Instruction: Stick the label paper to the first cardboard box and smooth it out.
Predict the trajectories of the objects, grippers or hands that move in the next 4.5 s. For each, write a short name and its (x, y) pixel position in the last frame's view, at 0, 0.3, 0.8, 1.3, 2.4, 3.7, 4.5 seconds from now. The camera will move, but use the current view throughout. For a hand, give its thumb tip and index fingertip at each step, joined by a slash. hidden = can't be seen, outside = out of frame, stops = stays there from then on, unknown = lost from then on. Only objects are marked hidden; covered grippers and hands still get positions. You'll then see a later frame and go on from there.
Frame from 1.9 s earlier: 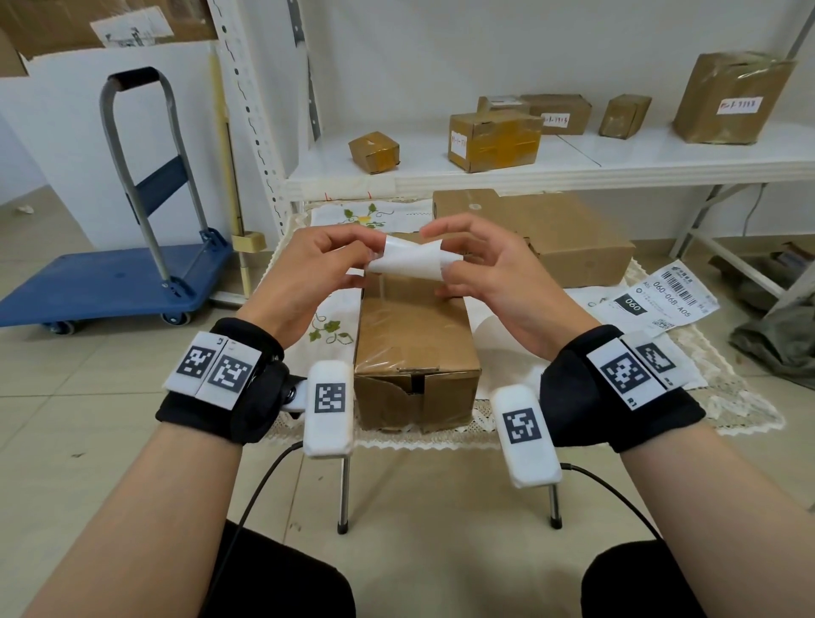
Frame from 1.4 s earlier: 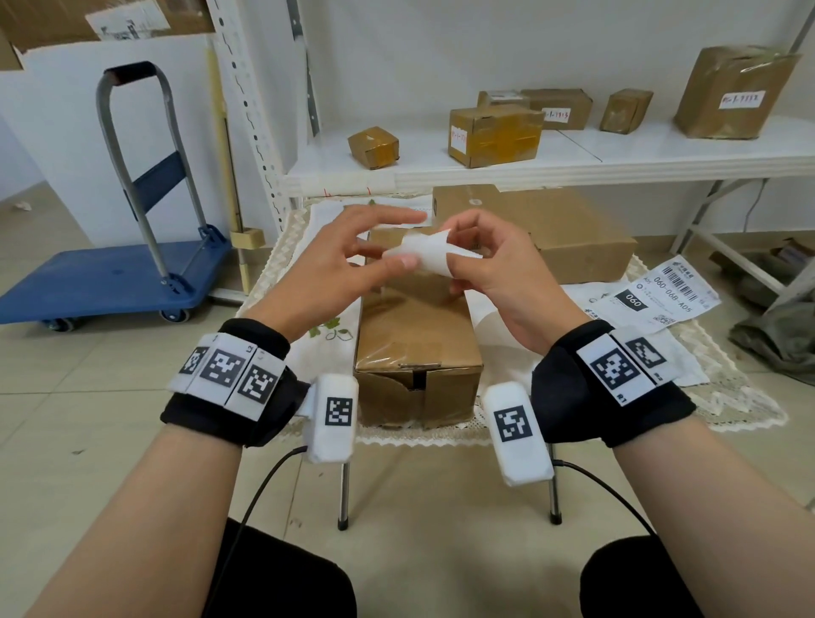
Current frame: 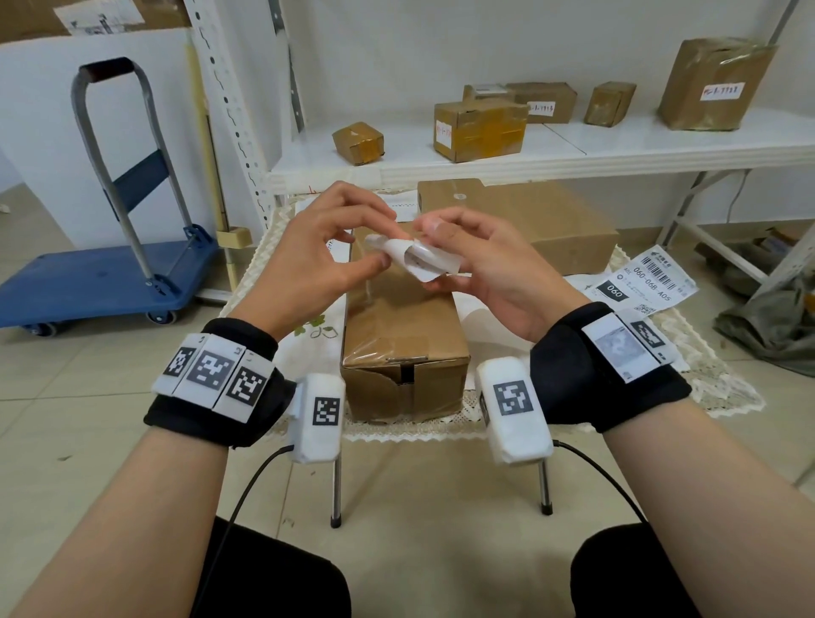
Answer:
white shipping label: (418, 259) (423, 262) (428, 261) (433, 268) stops
left hand: (390, 257)/(402, 233) (400, 264)/(408, 239) (401, 266)/(414, 241) (409, 269)/(422, 245) (409, 270)/(423, 246) (411, 274)/(425, 253) (397, 265)/(416, 247)
right hand: (422, 228)/(414, 228) (420, 242)/(421, 230) (429, 237)/(426, 232) (423, 244)/(422, 241) (429, 242)/(425, 238) (430, 246)/(427, 240) (437, 220)/(421, 242)

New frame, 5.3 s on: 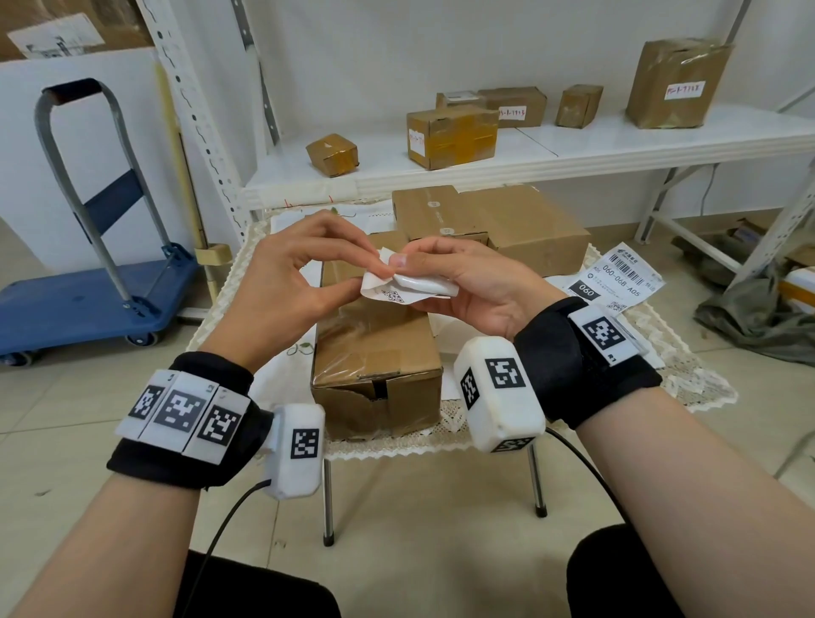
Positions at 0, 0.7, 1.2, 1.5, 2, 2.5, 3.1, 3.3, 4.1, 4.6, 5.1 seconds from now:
white shipping label: (406, 285) (405, 283) (402, 279) (398, 281) (400, 279) (401, 279) (401, 269) (397, 266) (397, 248) (381, 257) (372, 263)
left hand: (376, 270)/(388, 266) (368, 277)/(386, 268) (371, 276)/(383, 267) (361, 280)/(381, 266) (367, 282)/(380, 266) (374, 277)/(379, 263) (369, 279)/(373, 246) (363, 284)/(366, 241) (357, 289)/(357, 268) (353, 303)/(344, 289) (338, 314)/(347, 290)
right hand: (392, 264)/(393, 254) (395, 263)/(399, 254) (397, 260)/(398, 255) (401, 262)/(400, 258) (406, 265)/(405, 258) (405, 264)/(403, 258) (417, 240)/(397, 253) (403, 234)/(390, 249) (416, 223)/(407, 234) (405, 227)/(420, 223) (397, 239)/(415, 221)

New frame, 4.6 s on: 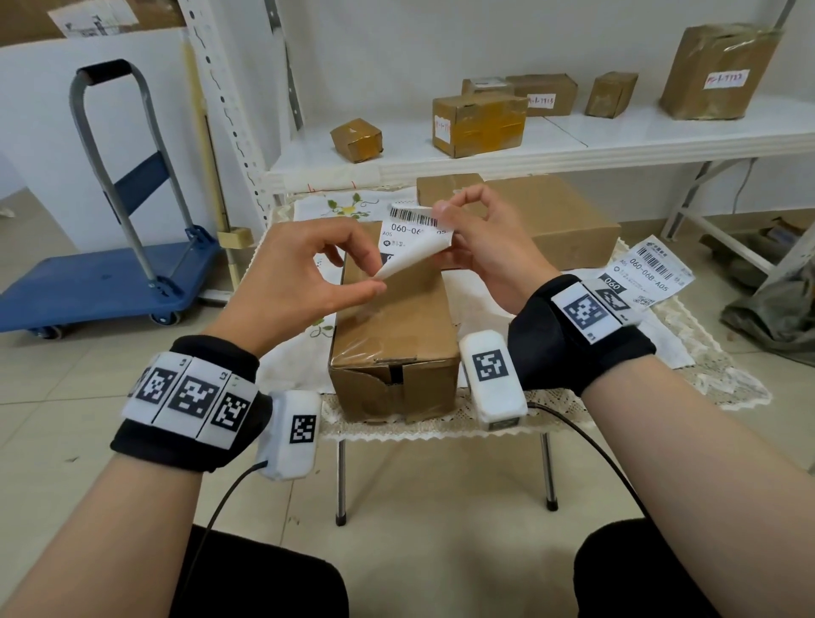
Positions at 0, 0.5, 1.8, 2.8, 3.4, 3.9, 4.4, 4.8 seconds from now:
white shipping label: (410, 242) (401, 248) (390, 275) (390, 282) (389, 288) (385, 290) stops
left hand: (381, 287)/(373, 272) (365, 297)/(376, 273) (353, 315)/(375, 299) (353, 313)/(366, 302) (361, 324)/(362, 324) (363, 299)/(363, 273) (372, 325)/(376, 243) (367, 325)/(372, 240)
right hand: (433, 213)/(450, 209) (425, 225)/(445, 207) (413, 245)/(411, 245) (407, 252)/(407, 254) (405, 250)/(418, 240) (412, 254)/(406, 250) (401, 301)/(395, 253) (398, 330)/(402, 246)

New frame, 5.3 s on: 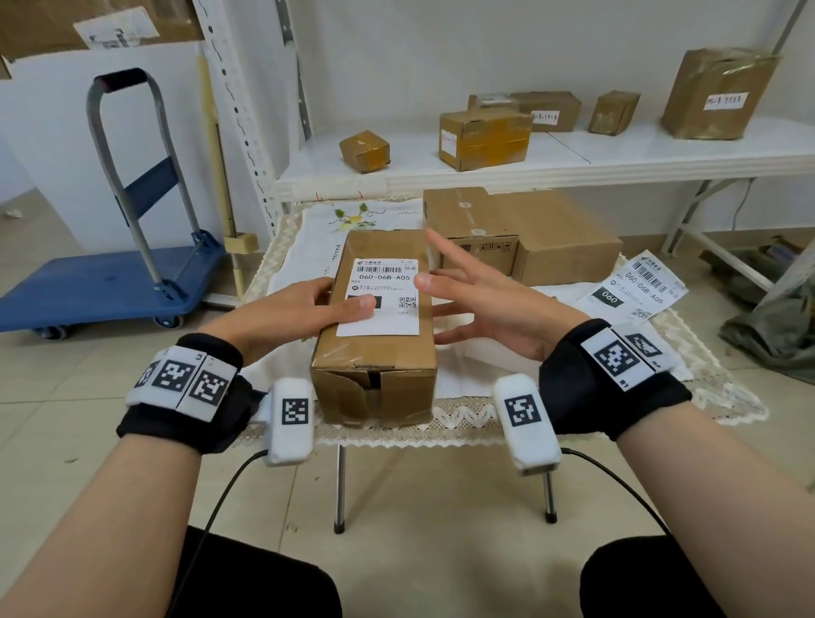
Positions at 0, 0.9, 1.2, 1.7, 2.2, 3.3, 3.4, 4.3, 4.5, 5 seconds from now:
white shipping label: (381, 297) (440, 231) (463, 246) (497, 252) (505, 262) (503, 285) (494, 284) (495, 286) (498, 295) (493, 285)
long taped cardboard box: (377, 329) (429, 228) (459, 234) (493, 239) (499, 245) (490, 267) (487, 262) (483, 267) (488, 275) (479, 267)
left hand: (378, 301)/(374, 292) (414, 230)/(376, 190) (448, 242)/(412, 186) (475, 251)/(442, 189) (483, 257)/(455, 189) (489, 260)/(460, 200) (488, 255)/(463, 201) (484, 257)/(453, 198) (488, 264)/(469, 204) (478, 261)/(447, 200)
right hand: (413, 280)/(428, 226) (431, 214)/(467, 127) (451, 213)/(490, 130) (525, 173)/(584, 91) (517, 172)/(570, 88) (486, 170)/(526, 86) (460, 194)/(499, 100) (473, 175)/(514, 83) (462, 194)/(491, 105) (488, 180)/(530, 92)

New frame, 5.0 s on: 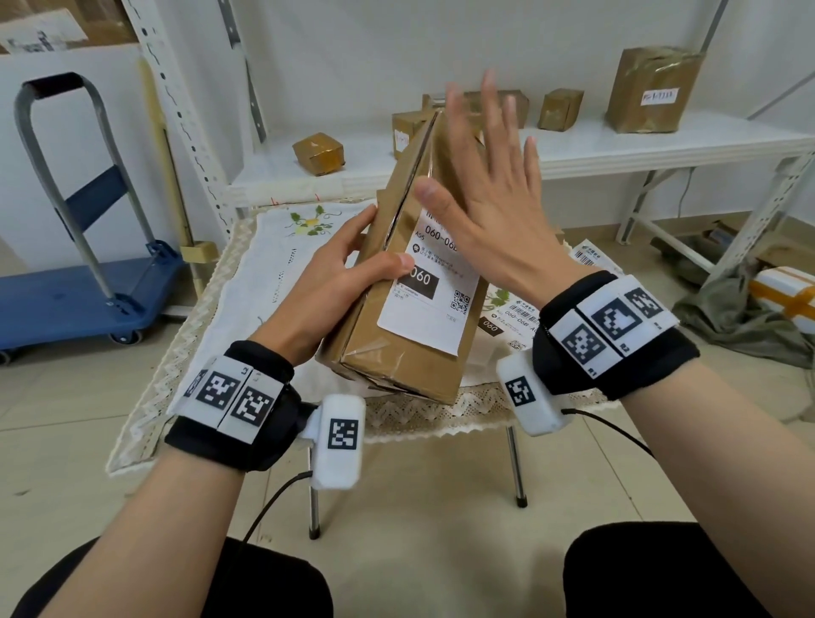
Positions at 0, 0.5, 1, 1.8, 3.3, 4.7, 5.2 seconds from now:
white shipping label: (432, 280) (442, 303) (436, 290) (373, 211) (366, 204) (378, 212) (373, 207)
long taped cardboard box: (415, 264) (423, 288) (423, 274) (357, 213) (352, 203) stops
left hand: (412, 257)/(386, 200) (431, 273)/(408, 207) (423, 256)/(395, 202) (356, 214)/(326, 205) (342, 207)/(319, 201) (382, 213)/(333, 193) (358, 204)/(341, 203)
right hand: (415, 178)/(453, 92) (396, 187)/(432, 95) (402, 184)/(439, 100) (366, 250)/(378, 172) (407, 207)/(433, 135) (339, 254)/(381, 158) (311, 298)/(364, 176)

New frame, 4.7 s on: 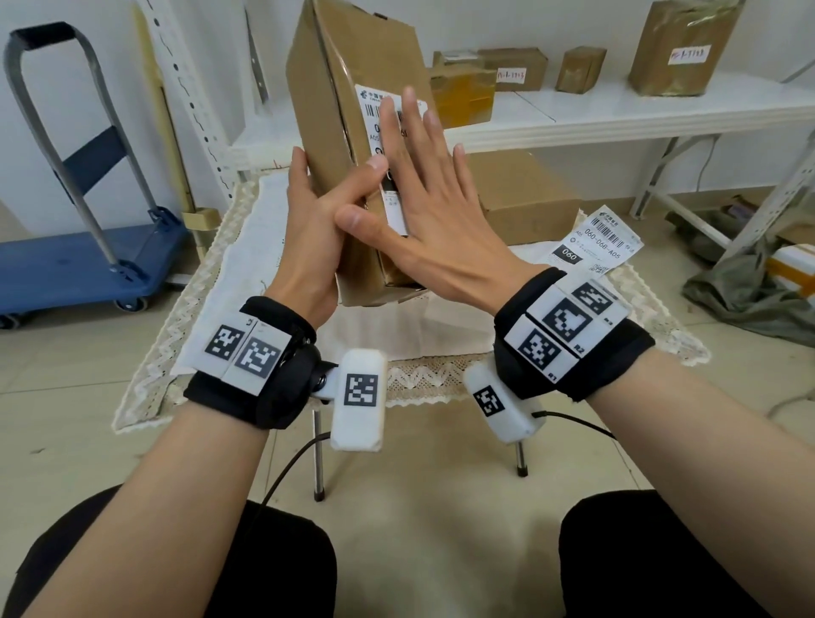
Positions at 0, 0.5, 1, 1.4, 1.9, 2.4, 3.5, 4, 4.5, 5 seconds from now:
white shipping label: (387, 166) (382, 161) (401, 161) (408, 164) (391, 153) (388, 159) (393, 154) (384, 150) (385, 161) (389, 164)
long taped cardboard box: (360, 153) (355, 157) (369, 158) (369, 161) (355, 150) (353, 151) (351, 147) (345, 141) (346, 154) (349, 159)
left hand: (392, 166)/(339, 147) (367, 156)/(348, 158) (360, 162)/(383, 163) (371, 156)/(368, 163) (359, 161)/(348, 170) (374, 160)/(355, 174) (361, 153)/(342, 161) (342, 148)/(332, 158) (345, 154)/(334, 169) (359, 158)/(346, 169)
right hand: (345, 209)/(391, 105) (316, 256)/(372, 126) (325, 265)/(382, 132) (319, 250)/(379, 125) (312, 249)/(388, 115) (343, 219)/(402, 114) (373, 211)/(428, 118) (387, 196)/(445, 107) (401, 201)/(448, 133) (371, 211)/(412, 128)

